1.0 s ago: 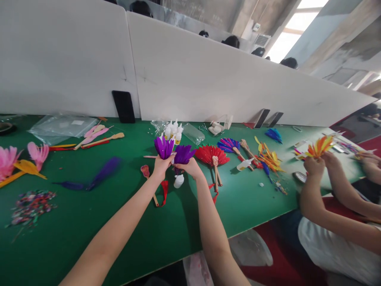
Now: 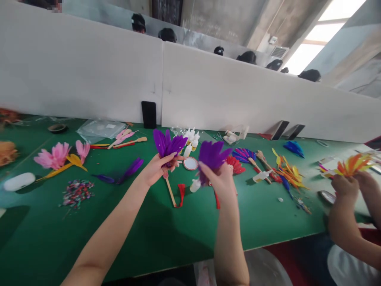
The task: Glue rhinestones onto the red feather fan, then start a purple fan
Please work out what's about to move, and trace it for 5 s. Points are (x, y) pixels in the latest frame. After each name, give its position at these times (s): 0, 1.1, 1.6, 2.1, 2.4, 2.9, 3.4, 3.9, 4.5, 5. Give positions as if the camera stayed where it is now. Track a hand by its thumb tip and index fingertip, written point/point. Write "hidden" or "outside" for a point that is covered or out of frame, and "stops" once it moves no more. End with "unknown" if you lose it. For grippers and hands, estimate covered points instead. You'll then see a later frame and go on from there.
purple feather bunch: (168, 145) (155, 157) stops
purple feather bunch: (213, 157) (168, 145) (180, 151) (176, 152) (175, 149) (178, 148) (179, 148) (180, 149) (181, 152) (188, 154)
left hand: (176, 154)/(179, 158) (174, 151)/(174, 166) (187, 160)/(185, 167) (183, 159)/(181, 171) (183, 155)/(177, 165) (184, 154)/(180, 162) (186, 155)/(180, 165) (186, 156)/(179, 167) (186, 158)/(183, 164) (191, 162)/(191, 165)
right hand: (199, 164)/(202, 162) (175, 148)/(179, 152) (184, 153)/(188, 162) (182, 154)/(187, 163) (183, 151)/(187, 159) (186, 150)/(189, 157) (184, 150)/(188, 157) (188, 147)/(189, 157) (190, 156)/(191, 157) (189, 154)/(190, 150)

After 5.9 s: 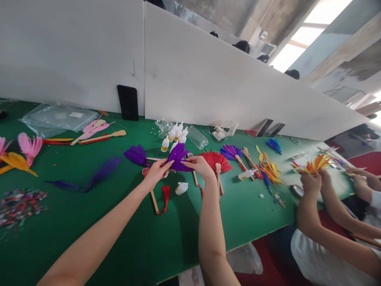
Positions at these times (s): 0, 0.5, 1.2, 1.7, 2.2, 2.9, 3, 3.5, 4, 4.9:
purple feather bunch: (180, 158) (180, 158) (178, 158) (177, 159) (176, 158) (174, 158) (175, 158) (160, 147) (155, 147) (176, 159)
left hand: (176, 162)/(173, 166) (175, 163)/(174, 165) (174, 162)/(172, 162) (174, 161)/(171, 163) (173, 161)/(171, 162) (172, 160)/(169, 162) (171, 159)/(169, 160) (160, 155)/(154, 153) (154, 155)/(149, 154) (170, 162)/(171, 165)
right hand: (182, 163)/(181, 162) (181, 162)/(180, 163) (175, 162)/(176, 165) (175, 161)/(178, 167) (175, 161)/(176, 164) (175, 156)/(176, 164) (181, 153)/(181, 159) (176, 175)/(185, 181) (176, 182)/(178, 176) (171, 157)/(177, 140)

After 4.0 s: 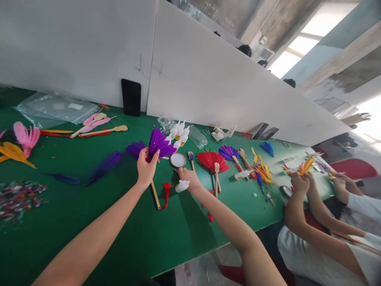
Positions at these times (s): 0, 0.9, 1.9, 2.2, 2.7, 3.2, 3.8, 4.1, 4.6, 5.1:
purple feather bunch: (161, 145) (181, 157) (183, 167) (183, 170) (185, 171) (184, 171) (184, 170) (184, 167) (182, 165) (177, 160)
left hand: (159, 151)/(154, 151) (176, 160)/(175, 163) (178, 165)/(177, 169) (179, 167)/(178, 171) (180, 168)/(179, 170) (179, 167)/(178, 170) (179, 168)/(177, 172) (178, 166)/(176, 174) (178, 165)/(177, 169) (170, 157)/(173, 158)
right hand: (177, 179)/(179, 173) (176, 155)/(182, 138) (177, 154)/(177, 152) (179, 153)/(178, 152) (177, 163)/(178, 156) (178, 158)/(177, 156) (181, 150)/(182, 148) (183, 149)/(182, 153) (176, 157)/(178, 163) (180, 152)/(177, 156)

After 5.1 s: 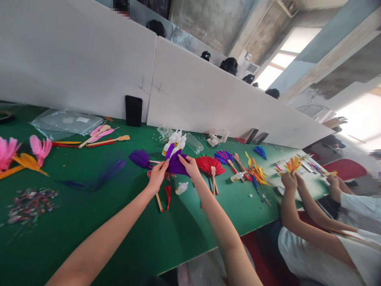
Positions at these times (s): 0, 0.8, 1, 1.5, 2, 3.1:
purple feather bunch: (140, 159) (140, 159) (140, 159) (143, 157) (138, 146) (157, 156)
purple feather bunch: (177, 161) (157, 154) (116, 140) (103, 148) (106, 151) (106, 151)
left hand: (170, 160)/(173, 162) (146, 154)/(147, 163) (107, 145)/(117, 153) (102, 154)/(93, 146) (134, 154)/(135, 152) (142, 184)/(144, 150)

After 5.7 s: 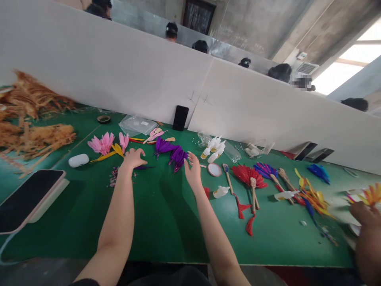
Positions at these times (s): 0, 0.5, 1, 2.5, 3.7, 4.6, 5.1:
long purple feather: (180, 161) (180, 161) (180, 161) (201, 167) (203, 171) (201, 181) (203, 182)
left hand: (148, 161)/(145, 154) (153, 151)/(152, 150) (172, 149)/(173, 146) (195, 182)/(193, 187) (189, 176)/(189, 183) (185, 176)/(187, 166) (186, 176)/(186, 179)
right hand: (185, 159)/(188, 153) (186, 177)/(183, 174) (196, 174)/(196, 169) (202, 176)/(195, 182) (197, 178)/(192, 175) (198, 179)/(191, 187) (199, 179)/(192, 188)

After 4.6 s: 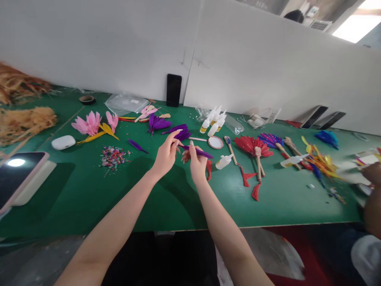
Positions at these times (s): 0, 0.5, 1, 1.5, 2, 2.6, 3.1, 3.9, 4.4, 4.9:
long purple feather: (199, 153) (201, 153) (197, 155) (198, 154) (197, 155) (196, 157) (201, 154) (208, 150) (188, 159) (190, 158)
left hand: (178, 142)/(181, 133) (180, 141)/(180, 146) (172, 141)/(174, 148) (175, 141)/(176, 148) (179, 140)/(177, 148) (166, 133)/(167, 140) (225, 134)/(217, 141) (180, 123)/(179, 133) (174, 144)/(171, 150) (164, 141)/(165, 139)
right hand: (194, 142)/(187, 154) (194, 143)/(188, 154) (190, 145)/(184, 156) (191, 146)/(186, 155) (188, 147)/(184, 153) (187, 149)/(184, 160) unknown

